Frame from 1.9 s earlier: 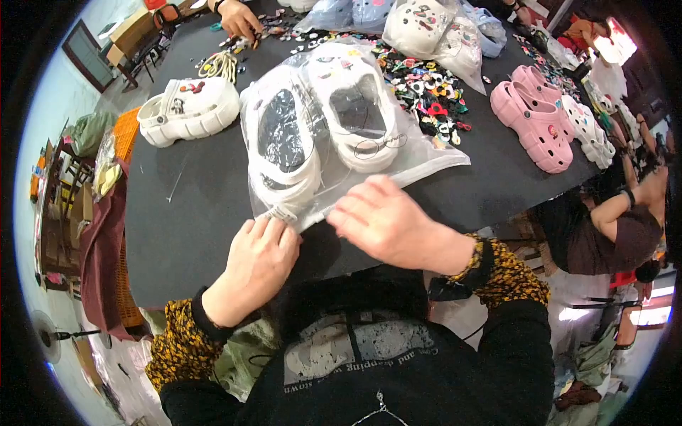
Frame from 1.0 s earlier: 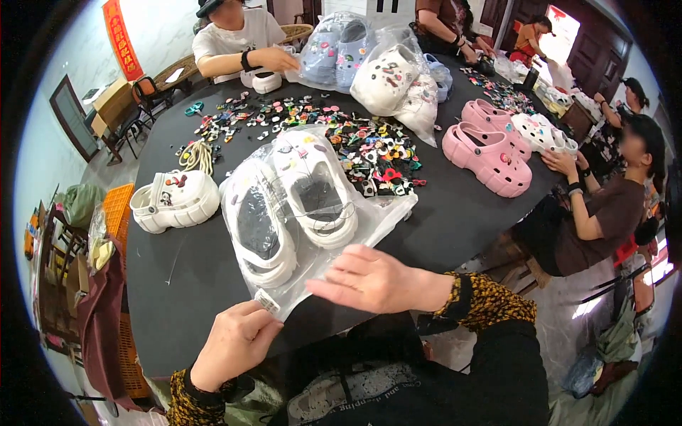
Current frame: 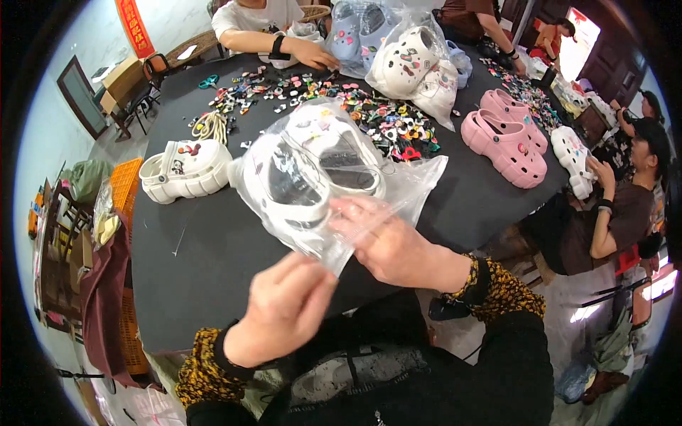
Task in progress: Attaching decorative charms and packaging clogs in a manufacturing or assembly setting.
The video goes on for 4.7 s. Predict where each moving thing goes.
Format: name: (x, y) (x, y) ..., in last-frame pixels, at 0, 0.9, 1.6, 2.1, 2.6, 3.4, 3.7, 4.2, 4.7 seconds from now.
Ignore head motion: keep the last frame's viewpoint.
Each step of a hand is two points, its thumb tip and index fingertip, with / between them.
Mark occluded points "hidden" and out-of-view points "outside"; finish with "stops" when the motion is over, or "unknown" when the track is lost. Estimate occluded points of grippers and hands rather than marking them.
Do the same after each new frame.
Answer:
clear zip bag with barcode label: (325, 186) (329, 197) (348, 231) (320, 218) (302, 220) (287, 240) (267, 250) (266, 254) (254, 262)
white clog with yellow and pink charms: (279, 190) (288, 205) (325, 245) (294, 234) (274, 238) (282, 269) (267, 287) (262, 311) (263, 305)
white clog with popsicle and flower charms: (336, 154) (331, 152) (344, 180) (316, 166) (292, 172) (300, 191) (280, 214) (247, 234) (251, 235)
white platform clog with cartoon charms: (185, 170) (185, 170) (185, 170) (184, 160) (173, 159) stops
left hand: (329, 279)/(324, 278) (328, 291)/(329, 288) (210, 206)/(206, 178) (199, 171)/(217, 149) (215, 172)/(217, 181) (179, 181)/(184, 185) (161, 196)/(166, 202) (161, 188)/(175, 196) (145, 199)/(149, 201)
right hand: (354, 246)/(338, 222) (332, 207)/(332, 188) (374, 234)/(365, 213) (338, 221)/(324, 199) (315, 220)/(302, 199) (347, 249)/(326, 223) (333, 266)/(307, 249) (311, 281)/(281, 266) (315, 264)/(291, 254)

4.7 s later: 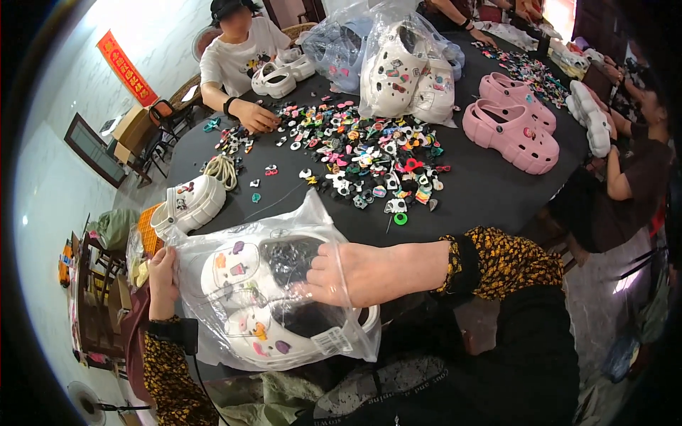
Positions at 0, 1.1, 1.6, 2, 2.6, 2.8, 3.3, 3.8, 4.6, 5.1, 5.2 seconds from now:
clear zip bag with barcode label: (277, 293) (269, 288) (277, 290) (274, 284) (277, 286) (274, 283) (255, 309) (231, 313) (239, 306) stops
white clog with yellow and pink charms: (288, 332) (291, 323) (291, 320) (292, 318) (290, 321) (290, 320) (302, 336) (327, 330) (329, 332) (329, 323) (326, 325)
white clog with popsicle and flower charms: (266, 272) (278, 258) (280, 256) (281, 255) (279, 256) (278, 257) (282, 274) (294, 271) (295, 270) (289, 269) (286, 267)
left hand: (170, 247)/(175, 248) (186, 336)/(177, 326) (202, 351)/(207, 356) (194, 352)/(199, 352) (187, 347)/(195, 346) (178, 349)/(186, 347) (167, 359)/(168, 357) (163, 338)/(166, 340) (231, 296)/(226, 270) (206, 268)/(203, 252) (211, 259)/(205, 237)
right hand: (328, 292)/(303, 286) (323, 282)/(305, 272) (316, 284)/(308, 275) (318, 286)/(323, 282) (315, 286)/(321, 279) (318, 281)/(302, 274) (345, 288)/(322, 286) (352, 272)/(346, 269) (350, 270)/(348, 267) (344, 272)/(341, 265) (342, 273)/(338, 268)

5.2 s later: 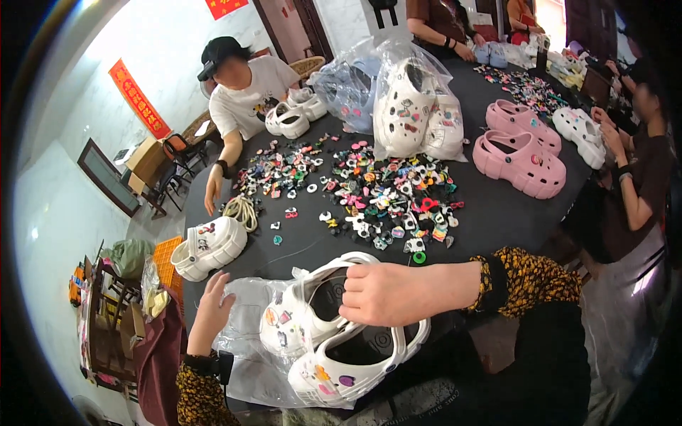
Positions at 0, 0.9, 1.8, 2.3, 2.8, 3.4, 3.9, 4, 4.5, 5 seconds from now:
clear zip bag with barcode label: (261, 343) (254, 325) (250, 320) (252, 314) stops
white clog with yellow and pink charms: (352, 360) (352, 310) (390, 238) stops
white clog with popsicle and flower charms: (311, 307) (340, 239) (400, 183) stops
white platform clog with cartoon charms: (210, 248) (210, 248) (210, 248) (210, 248) (198, 242) (180, 297) (207, 301) (209, 301) stops
left hand: (233, 296)/(227, 275) (198, 291)/(196, 297) (232, 288)/(224, 270) (206, 255)/(195, 244) (194, 239)/(191, 241) (178, 286)/(180, 285) (204, 342)/(179, 308) (206, 341)/(176, 310) (173, 317)/(170, 310) (176, 301)/(181, 302)
right hand: (367, 312)/(363, 307) (381, 271)/(380, 261) (363, 270)/(343, 256) (308, 344)/(283, 324) (310, 342)/(288, 322) (307, 330)/(291, 312) (305, 333)/(289, 312) (303, 334)/(288, 313) (301, 334)/(290, 314) (315, 318)/(308, 302)

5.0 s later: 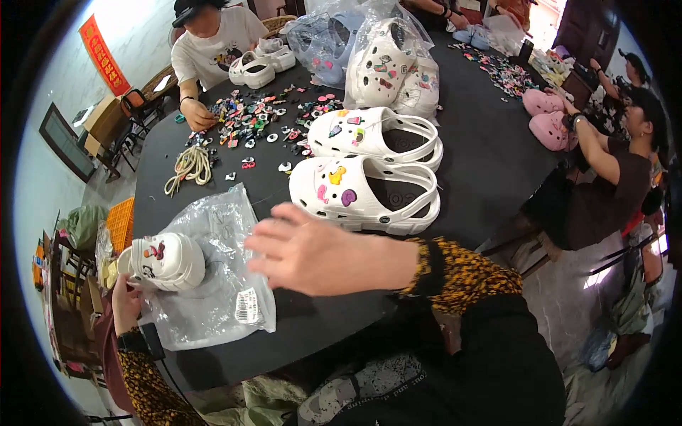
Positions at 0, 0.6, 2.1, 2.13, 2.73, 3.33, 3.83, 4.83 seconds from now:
white clog with yellow and pink charms: (362, 195) (362, 195) (276, 215) (269, 220) (232, 234) stops
white clog with popsicle and flower charms: (373, 138) (373, 138) (356, 196) (350, 204) (308, 258) (305, 246) (301, 235) (307, 238)
left hand: (128, 268)/(133, 269) (115, 245)/(113, 239) (244, 220)/(236, 198) (234, 224)/(227, 200) (250, 278)/(231, 248) (266, 247)/(262, 236) (258, 245)/(258, 225) (270, 249)/(266, 231)
right hand: (277, 278)/(269, 260) (443, 129)/(437, 114) (388, 265)/(395, 202) (381, 279)/(388, 211) (368, 257)/(350, 248) (311, 169)/(296, 168) (316, 180)/(303, 176) (319, 179)/(308, 174)

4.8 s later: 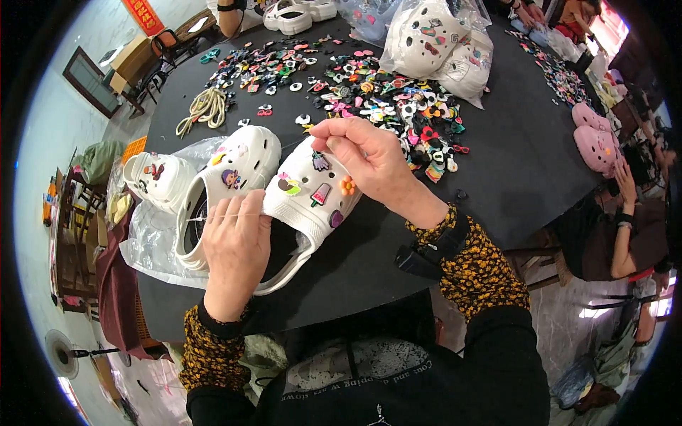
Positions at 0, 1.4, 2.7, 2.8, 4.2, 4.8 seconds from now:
white clog with popsicle and flower charms: (304, 208) (306, 214) (291, 198) (292, 197) (281, 198) (292, 189)
left hand: (263, 211)/(260, 191) (264, 214)/(265, 192) (296, 220)/(279, 223) (296, 220)/(279, 223) (297, 205)/(286, 218) (282, 206)/(284, 193)
right hand: (330, 141)/(317, 134) (278, 189)/(285, 183) (276, 191)/(291, 186) (276, 191)/(293, 186) (282, 194)/(304, 191) (335, 125)/(357, 132)

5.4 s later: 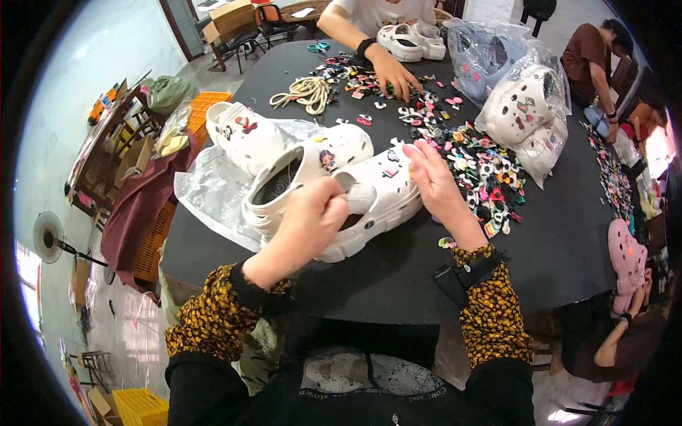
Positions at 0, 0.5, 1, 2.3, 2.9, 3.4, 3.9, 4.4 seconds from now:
white clog with popsicle and flower charms: (368, 200) (369, 201) (340, 216) stops
thin crumpled clear plastic bag: (358, 198) (259, 182) (311, 194) (246, 217) (210, 168) (156, 177) (118, 213) (148, 186)
left hand: (335, 198)/(337, 200) (188, 178)/(201, 174) (241, 180)/(260, 159) (113, 199)/(126, 199) (205, 237)/(144, 193) (99, 218)/(89, 203) (43, 223)/(39, 227) (97, 134)/(97, 140)
right hand: (412, 166)/(408, 149) (413, 163)/(414, 143) (340, 179)/(333, 162) (340, 159)/(347, 159) (244, 110)/(241, 121) (209, 106)/(215, 114) (222, 113)/(224, 100) (233, 137)/(229, 122)

